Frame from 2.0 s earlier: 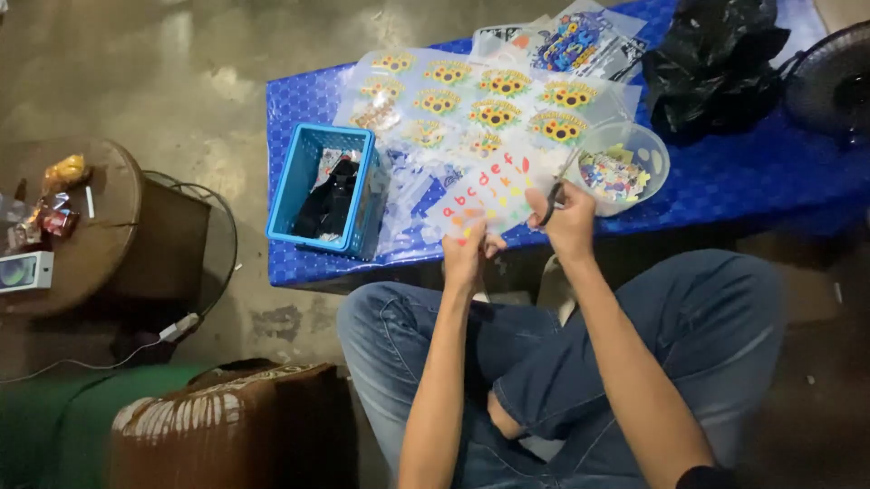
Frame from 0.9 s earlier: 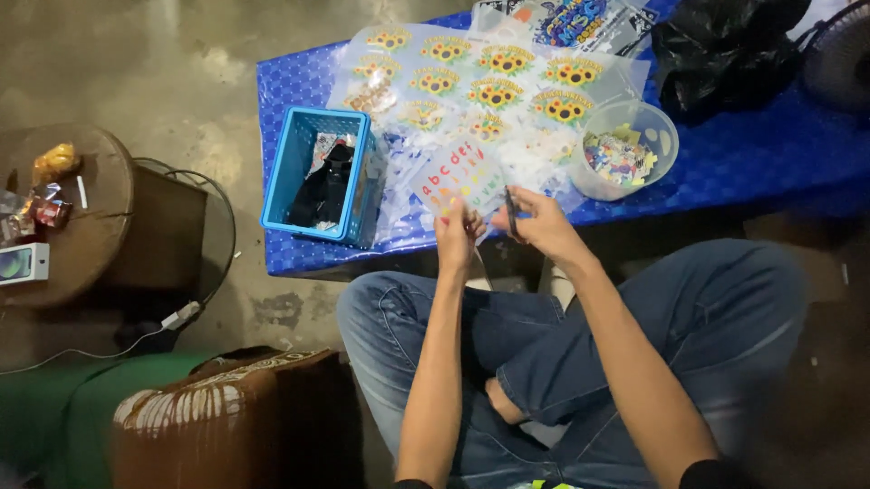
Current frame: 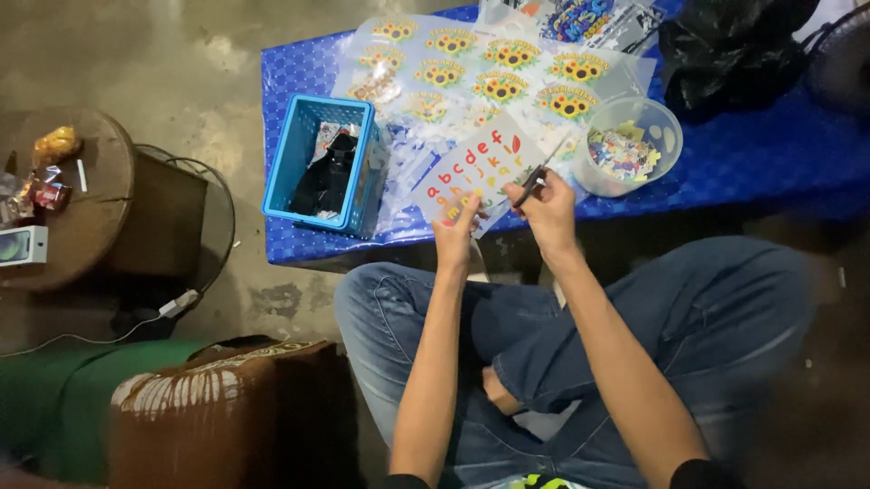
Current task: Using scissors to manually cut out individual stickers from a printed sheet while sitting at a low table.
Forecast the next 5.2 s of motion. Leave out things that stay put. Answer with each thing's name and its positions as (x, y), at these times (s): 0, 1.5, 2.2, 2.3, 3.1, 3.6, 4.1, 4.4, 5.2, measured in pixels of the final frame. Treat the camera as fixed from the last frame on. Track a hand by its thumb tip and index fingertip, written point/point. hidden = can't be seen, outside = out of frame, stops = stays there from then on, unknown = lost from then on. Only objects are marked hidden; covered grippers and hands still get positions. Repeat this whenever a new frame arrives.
black-handled scissors: (537, 177) (511, 195) (505, 195) (504, 194) stops
alphabet sticker sheet: (478, 174) (495, 137) (485, 138) (484, 135) (476, 144) (475, 143) (482, 150) stops
left hand: (479, 193)/(474, 190) (496, 162)/(483, 158) (487, 167)/(483, 175) (489, 168)/(483, 176) (479, 172)/(475, 177) (479, 169)/(473, 175) (484, 172)/(478, 174) stops
right hand: (501, 185)/(520, 185) (481, 207)/(498, 207) (484, 208)/(502, 218) (485, 207)/(503, 218) (481, 214)/(496, 223) stops

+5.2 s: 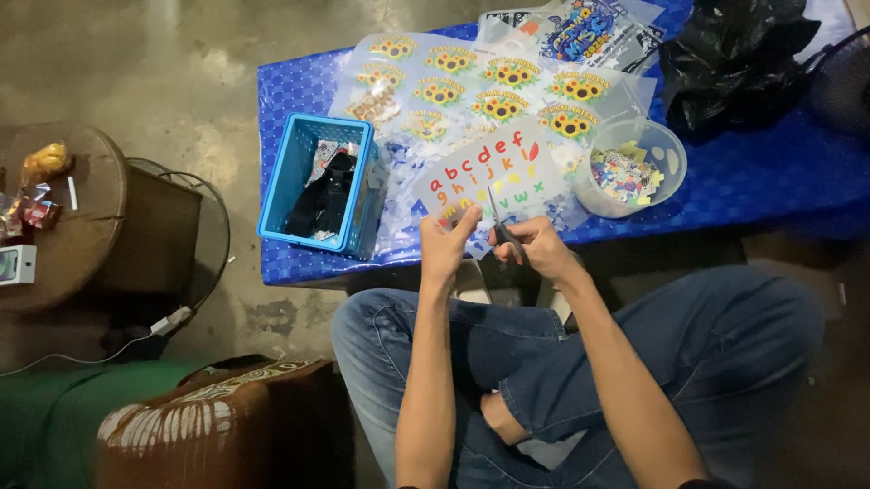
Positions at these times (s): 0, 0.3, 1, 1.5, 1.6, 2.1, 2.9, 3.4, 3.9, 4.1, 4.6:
black-handled scissors: (499, 227) (498, 227) (490, 239) (490, 240) (490, 240) (490, 242) (501, 224) (527, 202) (556, 194) (563, 190) (526, 201)
alphabet sticker sheet: (487, 179) (485, 179) (499, 191) (497, 196) (496, 196) (495, 195) (474, 171) (463, 171) (496, 201) (519, 199) (478, 209)
left hand: (486, 203)/(481, 202) (482, 200)/(478, 211) (481, 205)/(478, 215) (473, 201)/(472, 212) (475, 196)/(473, 211) (478, 196)/(475, 202) (475, 202)/(469, 201) (472, 193)/(468, 190) (518, 208)/(499, 197) (473, 208)/(502, 209) (485, 223)/(487, 213)
right hand: (483, 250)/(500, 257) (482, 253)/(496, 257) (477, 265)/(490, 262) (478, 260)/(491, 270) (481, 259)/(495, 272) (481, 266)/(492, 270) (477, 242)/(484, 230) (493, 217)/(503, 208) (514, 199)/(536, 192) (526, 196)/(552, 183) (498, 216)/(514, 195)

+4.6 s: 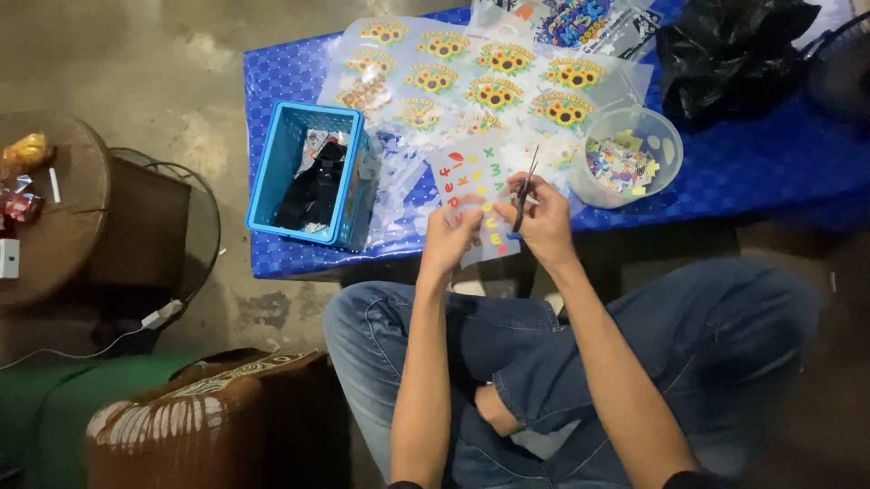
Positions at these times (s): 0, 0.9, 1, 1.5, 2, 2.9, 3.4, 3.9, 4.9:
black-handled scissors: (525, 189) (492, 230) (491, 231) (497, 245) (495, 235) (502, 215) (499, 215) (493, 216) (505, 210)
alphabet sticker sheet: (476, 197) (463, 185) (466, 183) (471, 190) (472, 186) (461, 184) (455, 179) (446, 174) (460, 178)
left hand: (483, 211)/(485, 201) (470, 202)/(464, 196) (468, 203)/(464, 196) (466, 213)/(443, 196) (474, 205)/(469, 204) (483, 192)/(477, 195) (476, 193)/(471, 201) (474, 193)/(470, 198) (488, 189)/(481, 197)
right hand: (496, 204)/(513, 182) (472, 252)/(485, 246) (474, 256)/(486, 248) (481, 265)/(489, 259) (475, 256)/(495, 259) (478, 225)/(501, 246) (475, 231)/(499, 246) (469, 231)/(496, 248) (481, 221)/(506, 246)

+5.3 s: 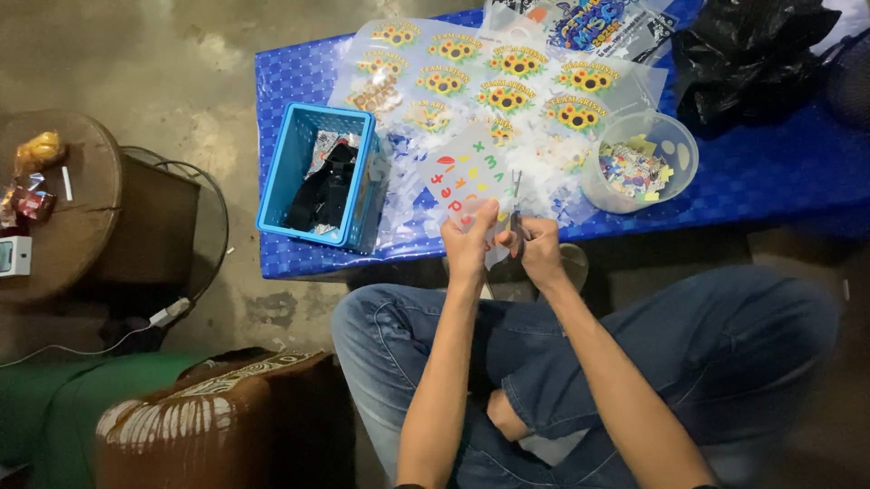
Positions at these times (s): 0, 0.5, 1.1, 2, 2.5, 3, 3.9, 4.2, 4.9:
black-handled scissors: (515, 217) (513, 218) (510, 221) (511, 229) (548, 198) (564, 198) (503, 229) stops
alphabet sticker sheet: (469, 185) (466, 186) (464, 186) (457, 187) (504, 196) (507, 176) (491, 172) stops
left hand: (497, 195)/(490, 199) (492, 197)/(486, 200) (487, 201)/(483, 201) (476, 202)/(473, 199) (506, 229)/(472, 181) (506, 201)/(492, 198) (478, 200)/(480, 212) stops
right hand: (493, 231)/(515, 252) (490, 234)/(518, 252) (491, 241)/(509, 255) (498, 258)/(512, 256) (505, 211)/(519, 205) (520, 189)/(539, 180) (482, 253)/(498, 249) stops

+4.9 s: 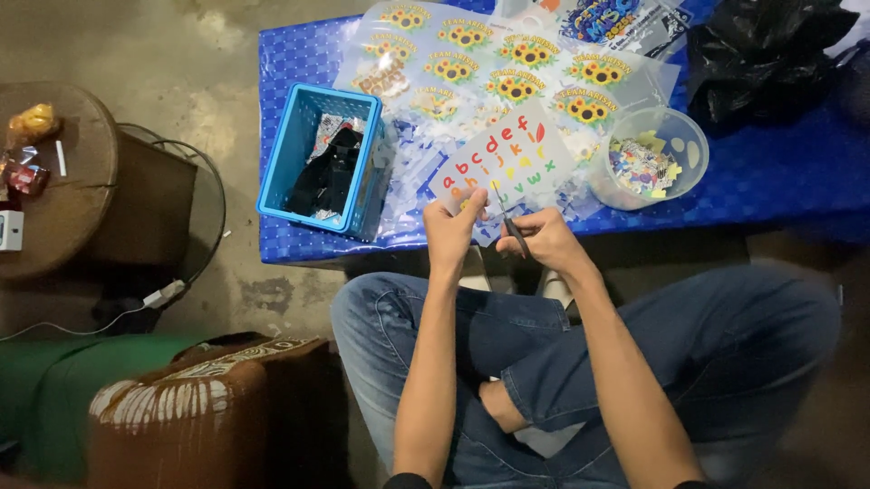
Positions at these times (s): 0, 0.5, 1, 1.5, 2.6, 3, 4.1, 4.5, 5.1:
alphabet sticker sheet: (499, 163) (474, 154) (508, 168) (510, 173) (505, 181) (515, 181) (516, 183) (510, 190) (540, 167)
left hand: (486, 192)/(488, 203) (463, 184)/(462, 188) (484, 190)/(483, 206) (489, 190)/(487, 192) (478, 184)/(483, 193) (483, 185)/(486, 192) (490, 187)/(490, 188) (491, 191)/(491, 193) (503, 187)/(504, 186)
right hand: (492, 247)/(499, 238) (487, 252)/(498, 249) (490, 244)/(505, 254) (493, 233)/(506, 251) (494, 250)/(516, 252) (489, 244)/(505, 251) (497, 249)/(508, 254) (504, 263)/(511, 262) (494, 234)/(504, 229)

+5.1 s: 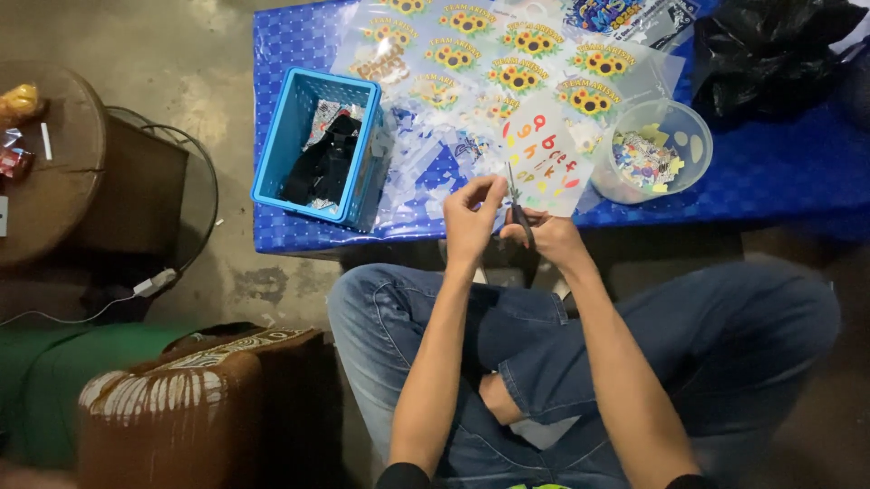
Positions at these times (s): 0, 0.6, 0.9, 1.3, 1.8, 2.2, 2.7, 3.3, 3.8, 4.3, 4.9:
black-handled scissors: (517, 209) (516, 216) (515, 218) (514, 219) (513, 219) (555, 185) (552, 190) (539, 200) (537, 194) (541, 182) (545, 176)
alphabet sticker sheet: (542, 159) (528, 164) (529, 156) (520, 155) (500, 158) (511, 204) (513, 179) (496, 167) (502, 158) (495, 157) (498, 163)
left hand: (505, 179)/(506, 178) (497, 188)/(502, 190) (496, 190)/(500, 193) (495, 188)/(500, 190) (487, 182)/(492, 184) (498, 176)/(503, 176) (520, 191)/(524, 189) (512, 182)/(518, 198) (515, 182)/(512, 182) (503, 189)/(506, 200) (514, 179)/(512, 184)
right hand: (494, 226)/(505, 221) (492, 237)/(512, 246) (496, 243)/(515, 247) (496, 242)/(512, 246) (492, 239)/(505, 246) (513, 193)/(524, 179) (527, 192)/(538, 181) (517, 194)/(523, 188) (512, 194)/(525, 179) (508, 197)/(520, 175) (514, 185)/(524, 173)

